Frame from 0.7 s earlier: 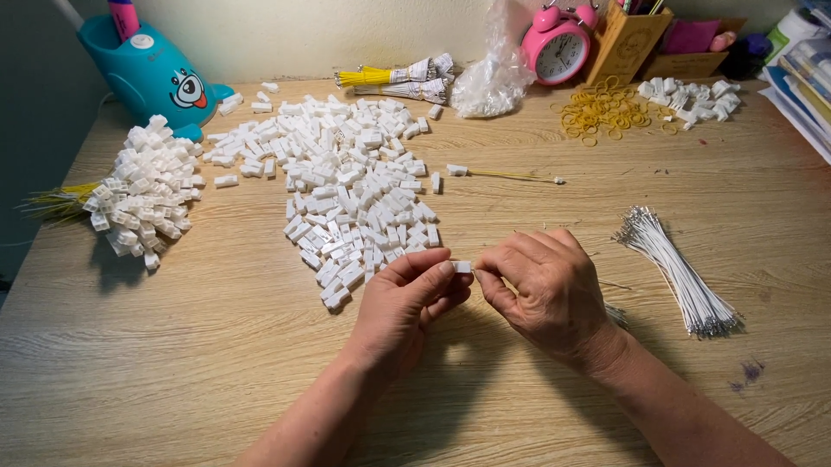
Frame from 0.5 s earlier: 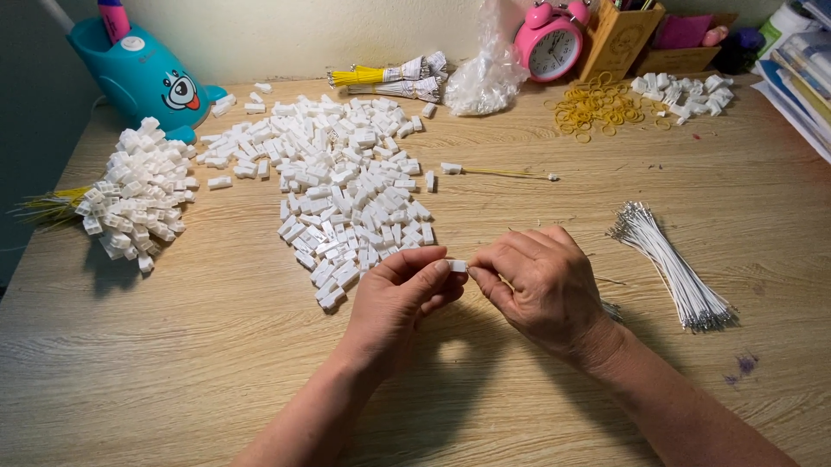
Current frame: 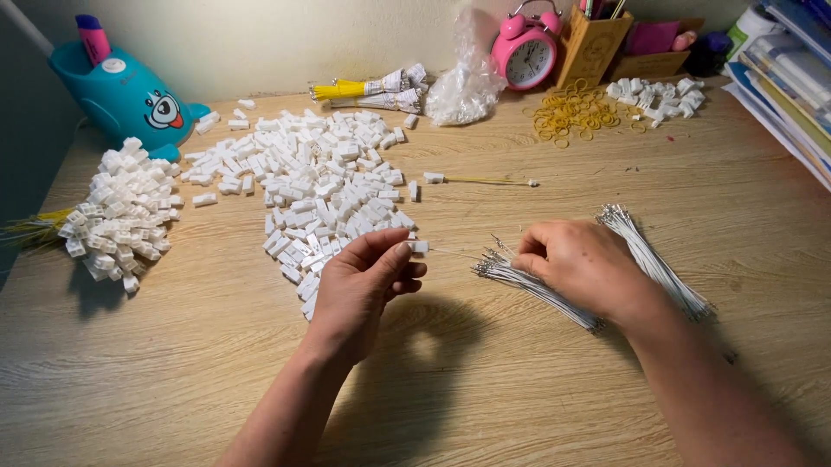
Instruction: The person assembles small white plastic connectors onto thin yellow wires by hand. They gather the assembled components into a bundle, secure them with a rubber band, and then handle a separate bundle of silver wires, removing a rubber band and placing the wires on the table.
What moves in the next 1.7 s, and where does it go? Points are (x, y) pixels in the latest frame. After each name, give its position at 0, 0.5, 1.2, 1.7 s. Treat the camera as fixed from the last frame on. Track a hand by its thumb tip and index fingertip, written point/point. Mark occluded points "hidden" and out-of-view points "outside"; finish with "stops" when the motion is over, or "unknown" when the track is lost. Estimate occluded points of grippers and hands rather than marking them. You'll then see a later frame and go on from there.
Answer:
white connector with white wire: (421, 246) (423, 181) (443, 188) (448, 189)
yellow wire with white connectors: (480, 180) (467, 169) (457, 164) (462, 171)
left hand: (407, 246)/(407, 235) (409, 176)/(413, 159) (433, 184)/(431, 170) (436, 182)/(439, 174)
right hand: (519, 259)/(522, 260) (478, 169)/(479, 158) (467, 183)/(477, 185) (472, 186)/(484, 189)

